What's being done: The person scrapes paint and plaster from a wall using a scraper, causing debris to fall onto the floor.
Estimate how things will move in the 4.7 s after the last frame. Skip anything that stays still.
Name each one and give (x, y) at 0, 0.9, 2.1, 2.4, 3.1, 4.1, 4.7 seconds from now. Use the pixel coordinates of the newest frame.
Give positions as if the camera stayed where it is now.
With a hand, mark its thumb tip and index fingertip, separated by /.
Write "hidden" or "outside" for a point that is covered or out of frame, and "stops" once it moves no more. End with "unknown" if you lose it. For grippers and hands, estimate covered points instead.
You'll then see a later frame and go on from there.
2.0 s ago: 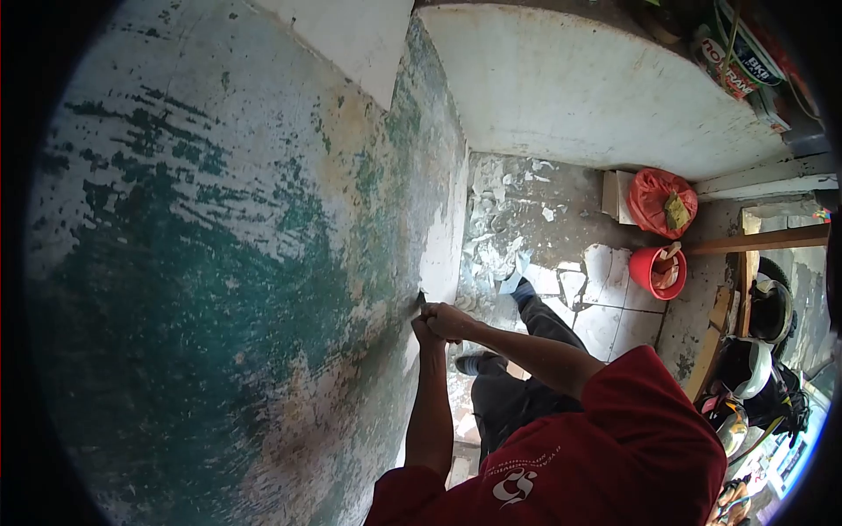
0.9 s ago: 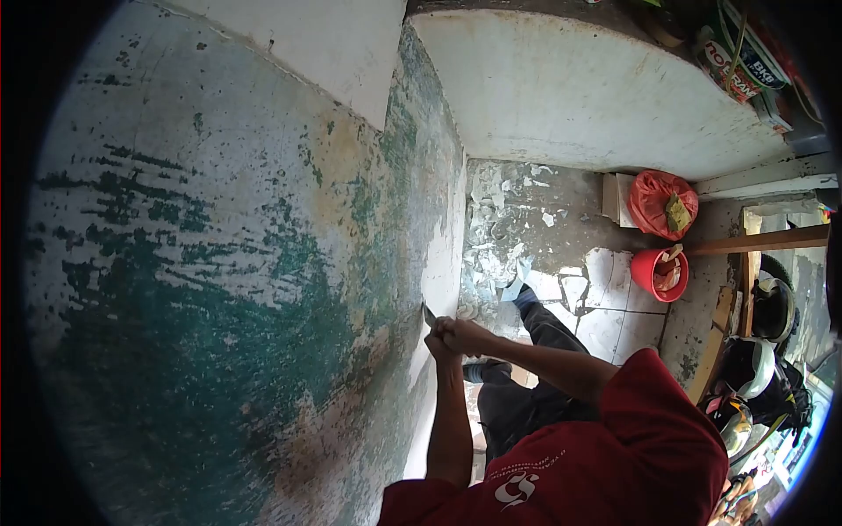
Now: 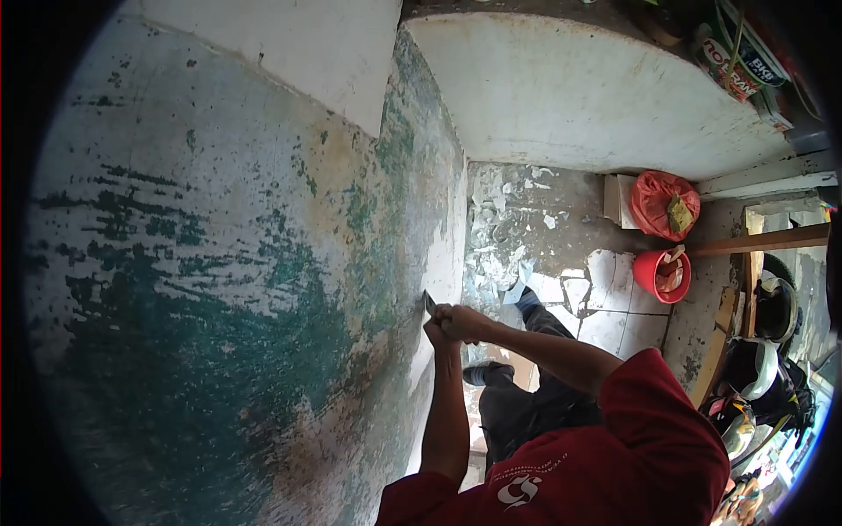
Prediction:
metal paint scraper: (430, 306) (434, 288) (460, 357) (460, 424) (441, 371) (431, 313) (434, 307)
left hand: (437, 310)/(437, 316) (443, 289)/(445, 294) (453, 363)/(467, 349) (445, 421)/(463, 402) (443, 368)/(458, 371) (432, 318)/(443, 327) (430, 312)/(442, 322)
right hand: (451, 323)/(441, 324) (450, 297)/(446, 303) (501, 385)/(489, 360) (491, 461)/(496, 455) (451, 384)/(449, 383) (442, 329)/(447, 336) (442, 330)/(451, 334)

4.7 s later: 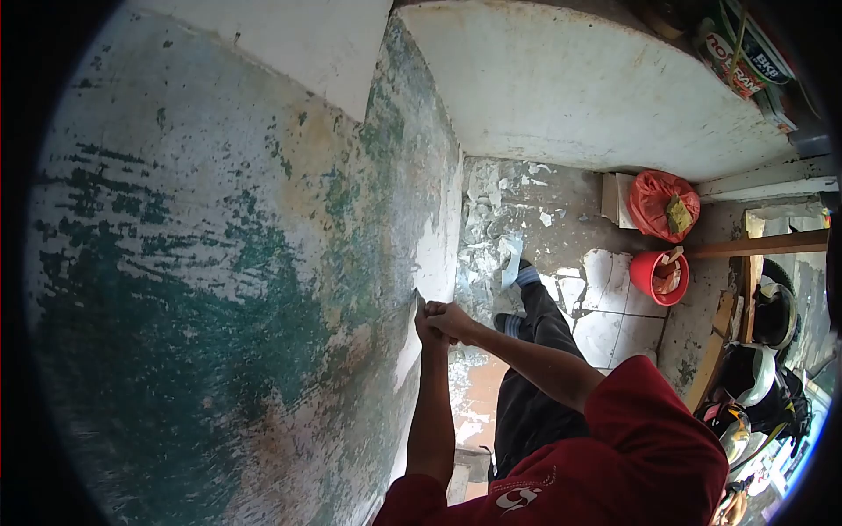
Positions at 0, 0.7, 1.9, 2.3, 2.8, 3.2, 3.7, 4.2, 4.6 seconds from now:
metal paint scraper: (421, 301) (423, 305) (425, 280) (421, 284) (422, 278) (419, 282) (420, 285) (424, 294) (426, 290)
left hand: (418, 307)/(429, 317) (421, 306)/(431, 318) (420, 289)/(429, 298) (423, 289)/(433, 299) (417, 285)/(429, 296) (412, 286)/(428, 297) (415, 291)/(427, 303) (418, 297)/(429, 311) (421, 294)/(433, 303)
right hand: (428, 325)/(437, 330) (434, 324)/(443, 328) (433, 300)/(435, 302) (436, 305)/(440, 304) (431, 299)/(434, 301) (433, 305)/(435, 306) (430, 306)/(431, 305) (432, 313)/(432, 315) (436, 308)/(437, 312)

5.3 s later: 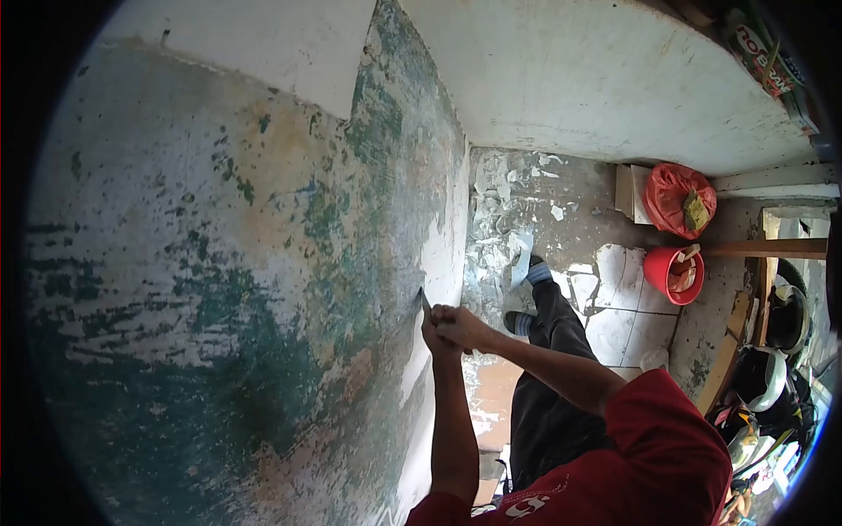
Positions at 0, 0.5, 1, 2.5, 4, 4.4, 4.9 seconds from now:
metal paint scraper: (426, 304) (429, 304) (439, 291) (439, 285) (429, 280) (427, 264) (431, 268)
left hand: (426, 306)/(438, 317) (428, 296)/(439, 310) (436, 294)/(448, 301) (435, 287)/(445, 300) (429, 279)/(439, 295) (427, 269)/(436, 285) (432, 269)/(441, 284)
right hand: (441, 327)/(440, 327) (444, 326)/(443, 325) (454, 312)/(455, 314) (456, 311)/(455, 311) (450, 307)/(450, 300) (446, 297)/(448, 291) (453, 297)/(453, 289)

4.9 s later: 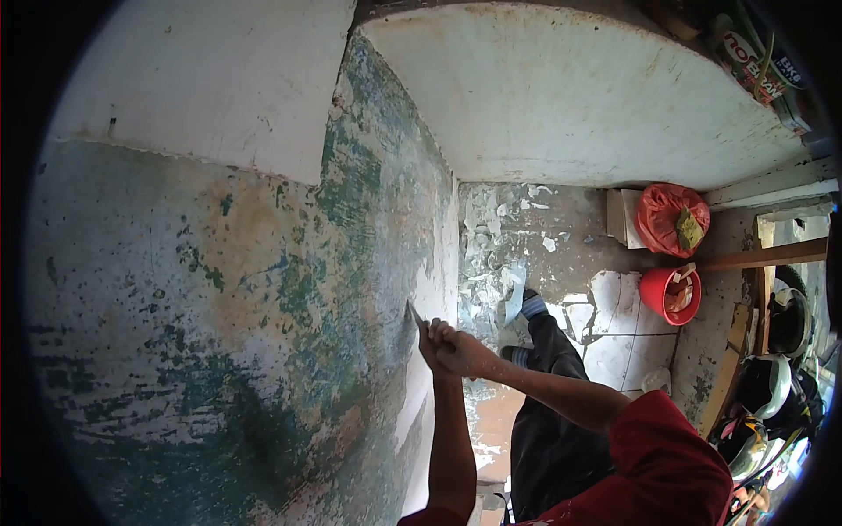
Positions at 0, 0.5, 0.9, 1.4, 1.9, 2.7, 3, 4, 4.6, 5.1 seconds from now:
metal paint scraper: (418, 320) (422, 304) (430, 312) (420, 309) (423, 327) (430, 308) (431, 327) (428, 325) (431, 305) (422, 318)
right hand: (441, 350)/(441, 341) (441, 331)/(439, 328) (450, 334)/(448, 333) (436, 337)/(436, 335) (443, 353)/(443, 346) (447, 335)/(445, 333) (447, 352)/(446, 349) (444, 355)/(444, 350) (446, 330)/(445, 328) (445, 341)/(444, 334)

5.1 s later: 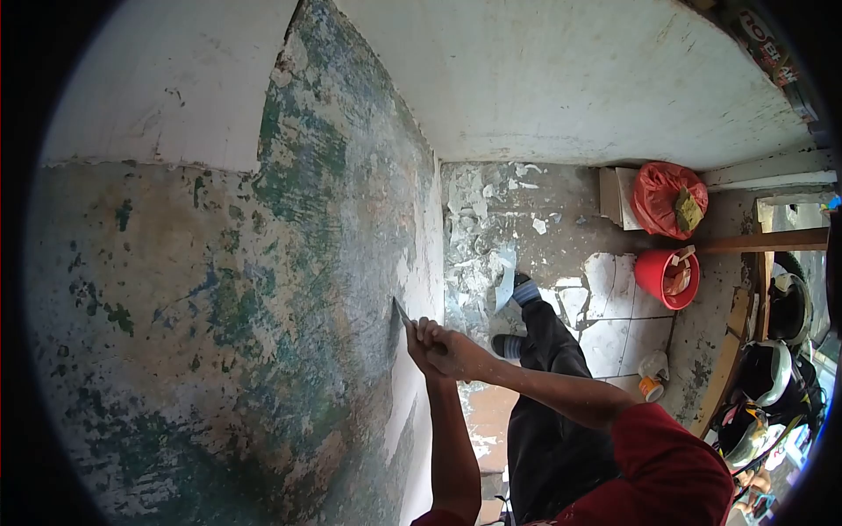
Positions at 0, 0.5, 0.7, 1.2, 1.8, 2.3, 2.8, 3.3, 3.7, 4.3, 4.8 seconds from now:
metal paint scraper: (405, 320) (403, 287) (429, 295) (495, 461) (611, 464) outside outside (401, 517) (392, 502) (390, 505) (392, 498)
left hand: (405, 314)/(419, 332) (400, 288)/(413, 304) (430, 293)/(448, 302) (462, 449)/(464, 434) (548, 487)/(556, 463) outside outside/(419, 523) (403, 500)/(413, 502) (396, 488)/(406, 492) (392, 489)/(399, 497) (392, 480)/(401, 491)
right hand: (432, 346)/(432, 338) (421, 316)/(423, 313) (448, 312)/(447, 321) (519, 478)/(544, 481) (642, 462)/(656, 453) outside outside outside (407, 525)/(399, 519) (401, 525)/(401, 524) (404, 520)/(406, 523)

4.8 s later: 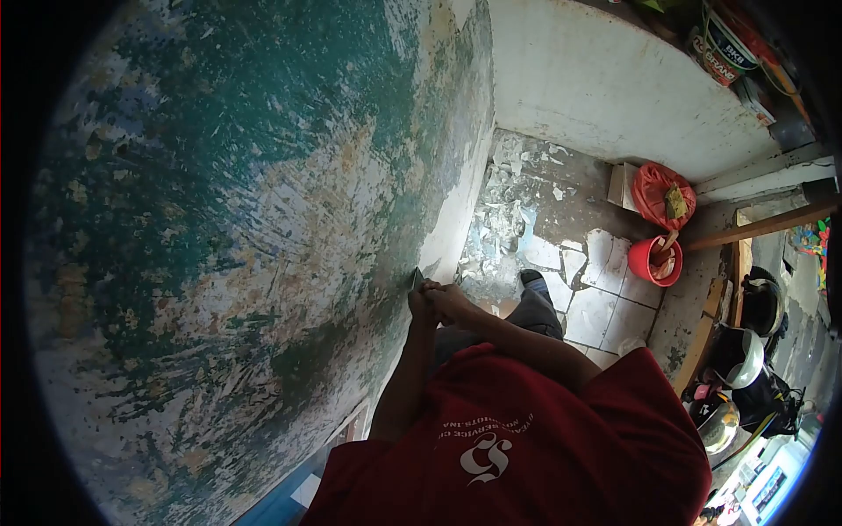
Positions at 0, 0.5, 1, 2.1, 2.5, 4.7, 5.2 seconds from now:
metal paint scraper: (418, 281) (419, 278) (419, 282) (423, 285) (420, 289) (427, 279) (443, 313)
left hand: (417, 279)/(422, 290) (423, 279)/(423, 284) (421, 283)/(424, 289) (424, 284)/(426, 291) (419, 284)/(422, 295) (430, 281)/(433, 285) (429, 306)/(442, 301)
right hand: (427, 290)/(425, 302) (430, 288)/(432, 301) (433, 293)/(432, 303) (438, 299)/(435, 308) (437, 303)/(433, 309) (441, 293)/(434, 293) (456, 320)/(472, 329)

